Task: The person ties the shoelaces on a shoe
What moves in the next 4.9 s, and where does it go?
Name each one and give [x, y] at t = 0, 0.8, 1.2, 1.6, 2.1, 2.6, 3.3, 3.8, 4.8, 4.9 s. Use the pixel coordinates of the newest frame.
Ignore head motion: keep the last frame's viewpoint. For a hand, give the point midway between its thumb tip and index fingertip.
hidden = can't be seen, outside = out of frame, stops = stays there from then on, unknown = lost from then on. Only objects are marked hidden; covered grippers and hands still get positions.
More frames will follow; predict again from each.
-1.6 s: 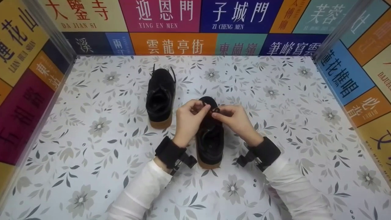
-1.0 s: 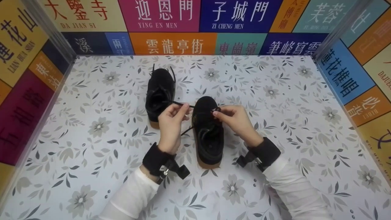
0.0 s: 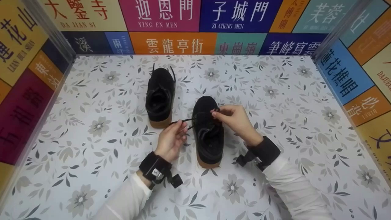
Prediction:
left hand: [186, 119] [208, 116] [207, 114] [206, 114] [207, 111] [212, 108] [217, 107] stops

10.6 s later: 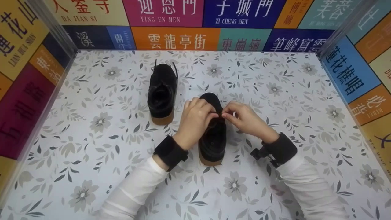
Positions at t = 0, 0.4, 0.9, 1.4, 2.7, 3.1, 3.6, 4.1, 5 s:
left hand: [219, 111] [215, 111] [211, 113] [204, 114] [210, 117] [205, 118] [199, 120] [197, 121] [200, 125]
right hand: [226, 113] [229, 114] [235, 115] [238, 116] [231, 117] [237, 117] [239, 119] [241, 121] [235, 124]

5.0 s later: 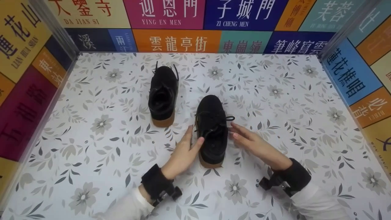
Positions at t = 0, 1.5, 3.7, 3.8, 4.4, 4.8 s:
black shoe with tan sole: [212, 131] [227, 119] hidden hidden [284, 94] [285, 94]
left hand: [201, 128] [221, 122] unknown

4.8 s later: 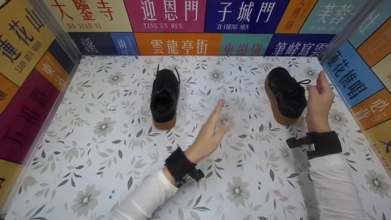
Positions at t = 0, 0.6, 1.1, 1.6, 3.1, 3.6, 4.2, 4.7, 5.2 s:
black shoe with tan sole: [165, 99] [165, 99] [166, 99] [165, 99] [204, 111] [216, 118] [210, 121] [209, 122] [209, 125]
left hand: [227, 107] [148, 91] [158, 93] [160, 96] [201, 106] [213, 112] [208, 116] [206, 118] [205, 122]
right hand: [317, 76] [232, 101] [191, 109] [180, 107] [218, 119] [232, 130] [226, 134] [225, 135] [226, 138]

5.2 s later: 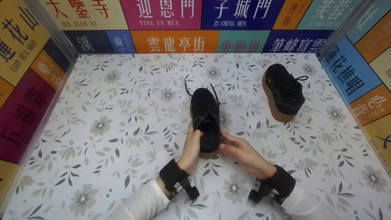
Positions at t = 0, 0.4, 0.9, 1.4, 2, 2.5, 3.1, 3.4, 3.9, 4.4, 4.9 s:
left hand: [202, 120] [202, 121] [204, 113] [210, 106] [208, 94] [216, 83] [221, 81] [221, 82] [211, 82] [213, 91] [210, 91]
right hand: [223, 136] [226, 132] [225, 117] [219, 107] [215, 96] [216, 94] [210, 99] stops

